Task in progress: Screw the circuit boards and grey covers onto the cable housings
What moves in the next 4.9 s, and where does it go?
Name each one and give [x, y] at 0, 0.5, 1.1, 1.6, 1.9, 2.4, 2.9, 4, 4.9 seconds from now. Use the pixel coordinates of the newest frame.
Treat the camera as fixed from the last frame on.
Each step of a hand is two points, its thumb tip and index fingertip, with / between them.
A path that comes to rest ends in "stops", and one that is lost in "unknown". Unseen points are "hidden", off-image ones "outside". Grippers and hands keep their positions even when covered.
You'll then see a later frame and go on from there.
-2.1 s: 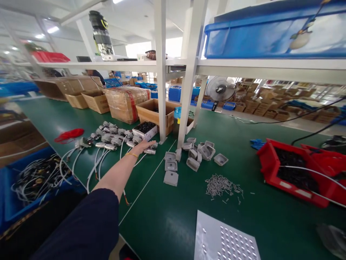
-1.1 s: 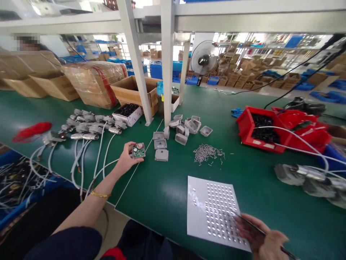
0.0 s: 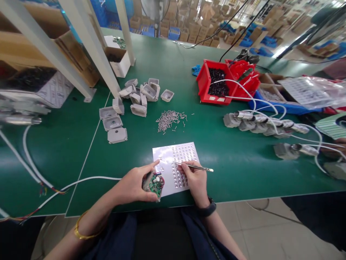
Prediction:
metal housing with circuit board and white cable: [154, 184] [149, 175] [150, 160] stops
black tweezers: [195, 167] [194, 165] [175, 159] [174, 159] [176, 157] stops
left hand: [156, 200]/[161, 165] [154, 190]/[153, 164] [158, 173]/[148, 151] [158, 172]/[147, 150] [159, 171]/[148, 150] [159, 171]/[148, 150] [158, 171]/[148, 149] [158, 171]/[148, 150] [156, 170]/[145, 152]
right hand: [182, 162]/[182, 164] [182, 163]/[183, 164] [170, 157]/[172, 159] [167, 157]/[169, 158] [166, 156]/[168, 157] [164, 156]/[166, 156] stops

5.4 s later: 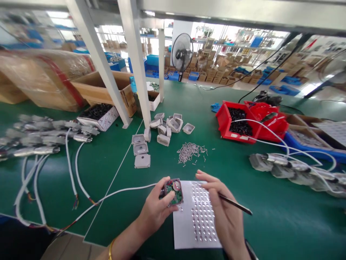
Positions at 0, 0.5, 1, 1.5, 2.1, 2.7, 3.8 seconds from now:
metal housing with circuit board and white cable: [172, 193] [171, 191] [172, 188] [173, 192] [173, 196] [172, 199] [172, 201]
grey cover: [163, 140] [164, 140] [227, 163] [245, 185] [190, 184] [174, 196] [172, 196]
black tweezers: [230, 201] [168, 138] [235, 165] [252, 192] [192, 190] [187, 201] [185, 208]
left hand: [174, 205]/[175, 195] [174, 205]/[171, 188] [174, 198]/[163, 172] [176, 202]/[173, 184] [176, 208]/[171, 188] [174, 208]/[170, 177] [174, 181]/[174, 188]
right hand: [209, 186]/[201, 186] [171, 140]/[170, 139] [236, 166]/[237, 166] [245, 192]/[253, 182] [189, 182]/[183, 176] [173, 204]/[175, 192] [169, 206]/[172, 194]

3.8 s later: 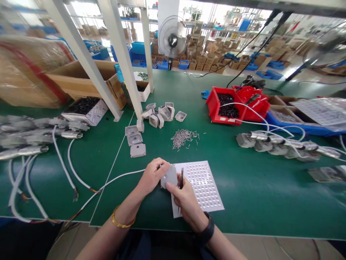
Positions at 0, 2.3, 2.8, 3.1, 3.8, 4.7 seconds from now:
metal housing with circuit board and white cable: [168, 180] [164, 163] stops
black tweezers: [181, 184] hidden [175, 194] [185, 149] [178, 155] hidden
left hand: [169, 162]/[170, 170] [153, 176]/[155, 173] [158, 175]/[158, 176] unknown

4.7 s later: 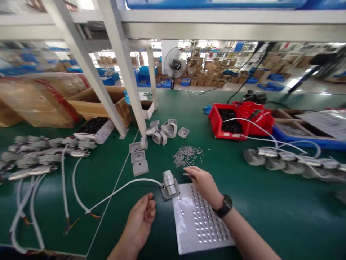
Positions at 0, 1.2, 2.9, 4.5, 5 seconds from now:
metal housing with circuit board and white cable: [82, 149] [82, 149] [82, 149] [82, 149] [95, 153]
right hand: [192, 174]/[184, 171] [203, 161]/[203, 162] [182, 199]/[179, 178] unknown

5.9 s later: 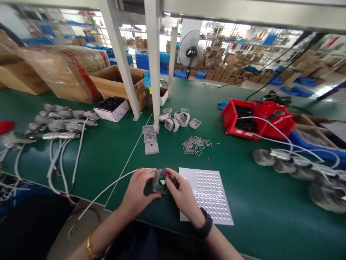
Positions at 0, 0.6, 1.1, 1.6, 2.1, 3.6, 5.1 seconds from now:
metal housing with circuit board and white cable: [161, 182] [169, 187] [181, 196] [181, 191] [178, 171] [177, 169] hidden
black tweezers: [175, 182] [228, 202] [225, 199] [223, 197] [215, 187] [197, 173] hidden
left hand: [161, 194]/[158, 175] [167, 194]/[168, 180] [177, 210]/[186, 185] [180, 203]/[182, 185] [181, 186]/[173, 164] [181, 184]/[170, 159] unknown
right hand: [165, 178]/[163, 168] [220, 193]/[215, 195] [212, 190]/[210, 194] [211, 191]/[210, 195] [211, 183]/[209, 185] [191, 170]/[190, 172] unknown

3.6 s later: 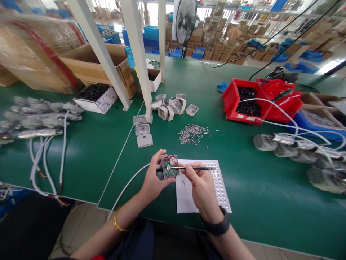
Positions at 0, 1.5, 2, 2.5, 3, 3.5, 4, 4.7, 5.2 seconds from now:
metal housing with circuit board and white cable: [170, 166] hidden hidden hidden [167, 162] [165, 166] [168, 170] [169, 176] [167, 172]
grey cover: [144, 141] hidden [163, 133] [161, 134] [164, 129] [172, 157] [171, 166] [170, 171] [168, 168]
black tweezers: [194, 168] hidden hidden hidden hidden hidden hidden [178, 180] [181, 180]

